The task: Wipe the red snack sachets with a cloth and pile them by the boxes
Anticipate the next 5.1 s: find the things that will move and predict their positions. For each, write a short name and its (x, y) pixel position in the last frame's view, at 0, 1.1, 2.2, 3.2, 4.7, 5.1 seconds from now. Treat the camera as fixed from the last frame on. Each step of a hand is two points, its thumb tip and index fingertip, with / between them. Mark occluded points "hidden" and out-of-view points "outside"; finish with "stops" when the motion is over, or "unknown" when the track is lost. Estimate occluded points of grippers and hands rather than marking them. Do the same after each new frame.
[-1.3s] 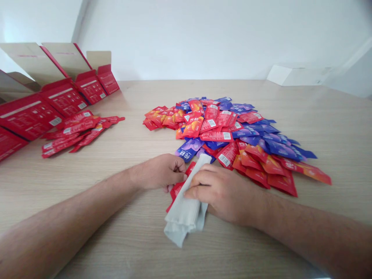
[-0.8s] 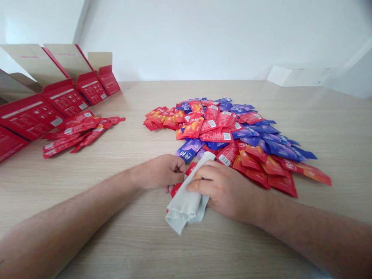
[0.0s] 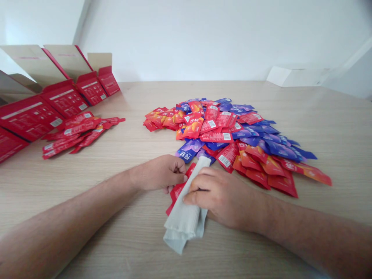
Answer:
white cloth: (187, 207) (188, 200) (189, 194) (190, 194) (186, 206) (187, 204)
right hand: (197, 202)/(186, 201) (199, 198)/(187, 196) (200, 195)/(188, 192) (201, 195)/(188, 191) (198, 200)/(188, 197) (198, 200)/(186, 198)

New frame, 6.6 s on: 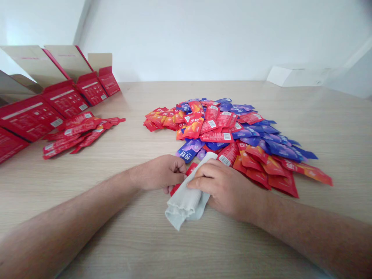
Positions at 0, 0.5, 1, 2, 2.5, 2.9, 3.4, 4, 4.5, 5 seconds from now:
white cloth: (188, 194) (185, 208) (188, 198) (188, 198) (186, 204) (187, 205) (190, 193) (189, 195) (187, 203) (189, 194)
right hand: (200, 196)/(188, 191) (198, 203)/(187, 200) (201, 197)/(188, 194) (199, 197)/(188, 194) (199, 198)/(188, 196) (199, 201)/(188, 197) (201, 193)/(189, 189) (200, 195)/(189, 191) (199, 199)/(189, 196) (200, 195)/(188, 190)

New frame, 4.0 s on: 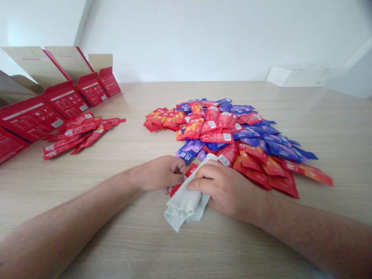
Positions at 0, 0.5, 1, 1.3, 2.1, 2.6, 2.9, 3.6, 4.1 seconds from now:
white cloth: (189, 195) (187, 203) (189, 194) (188, 199) (188, 196) (185, 209) (187, 200) (186, 200) (186, 206)
right hand: (200, 195)/(189, 191) (199, 199)/(189, 196) (200, 195)/(188, 190) (199, 198)/(189, 194) (198, 197)/(187, 193) (195, 203)/(185, 201) (199, 199)/(187, 196) (198, 199)/(188, 196) (197, 202)/(187, 200)

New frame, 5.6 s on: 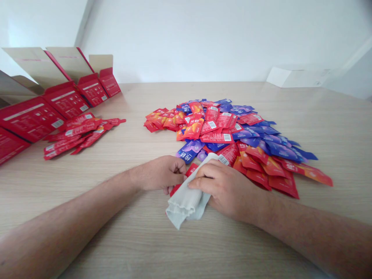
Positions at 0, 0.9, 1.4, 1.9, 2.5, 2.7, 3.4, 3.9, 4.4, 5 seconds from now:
white cloth: (189, 194) (185, 204) (182, 206) (183, 209) (187, 209) (187, 208) (187, 208) (187, 209) (187, 208) (190, 194)
red snack sachet: (178, 187) (179, 188) (147, 133) (87, 130) (97, 133) stops
red snack sachet: (152, 126) (152, 126) (152, 126) (152, 126) (152, 126) (151, 126) (152, 135) (150, 139) (161, 158) (181, 190)
left hand: (187, 183)/(183, 184) (189, 183)/(184, 183) (139, 129)/(133, 131) (86, 121)/(82, 121) (146, 135)/(146, 132) (143, 133)/(141, 123) (144, 130)/(140, 128) (147, 135)/(142, 139) unknown
right hand: (202, 193)/(190, 191) (198, 200)/(186, 198) (197, 199)/(179, 198) (199, 200)/(179, 203) (199, 202)/(184, 203) (199, 201)/(184, 202) (198, 203)/(185, 204) (197, 203)/(184, 205) (198, 201)/(185, 198) (201, 190)/(191, 186)

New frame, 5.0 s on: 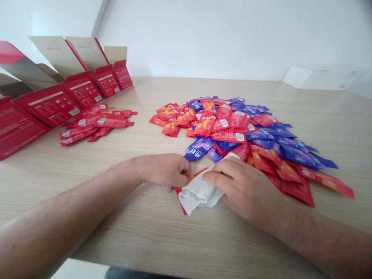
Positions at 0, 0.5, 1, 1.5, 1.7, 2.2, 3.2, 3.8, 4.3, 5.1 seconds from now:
white cloth: (203, 188) (207, 191) (211, 194) (203, 197) (202, 211) (209, 193) (206, 198) (208, 194) (205, 204) (206, 196)
red snack sachet: (189, 184) (195, 189) (199, 189) (197, 185) (196, 188) (198, 183) stops
left hand: (185, 186)/(186, 188) (197, 185)/(198, 188) (202, 187)/(202, 193) (199, 184)/(201, 190) (199, 184)/(202, 190) (202, 185)/(204, 188) (201, 184)/(203, 188) (202, 185)/(203, 189) (201, 184)/(202, 189) (201, 183)/(200, 187)
right hand: (215, 186)/(205, 181) (220, 191)/(212, 191) (223, 190)/(218, 193) (212, 198)/(203, 195) (213, 201)/(203, 197) (215, 196)/(206, 193) stops

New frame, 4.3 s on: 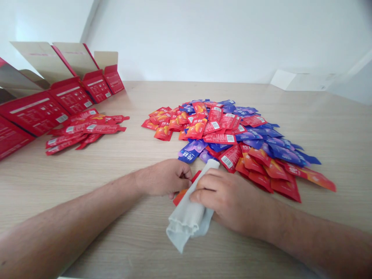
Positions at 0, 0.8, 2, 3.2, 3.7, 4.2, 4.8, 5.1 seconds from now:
white cloth: (191, 208) (193, 200) (193, 199) (190, 211) (194, 196) (189, 213) (190, 207) (192, 200)

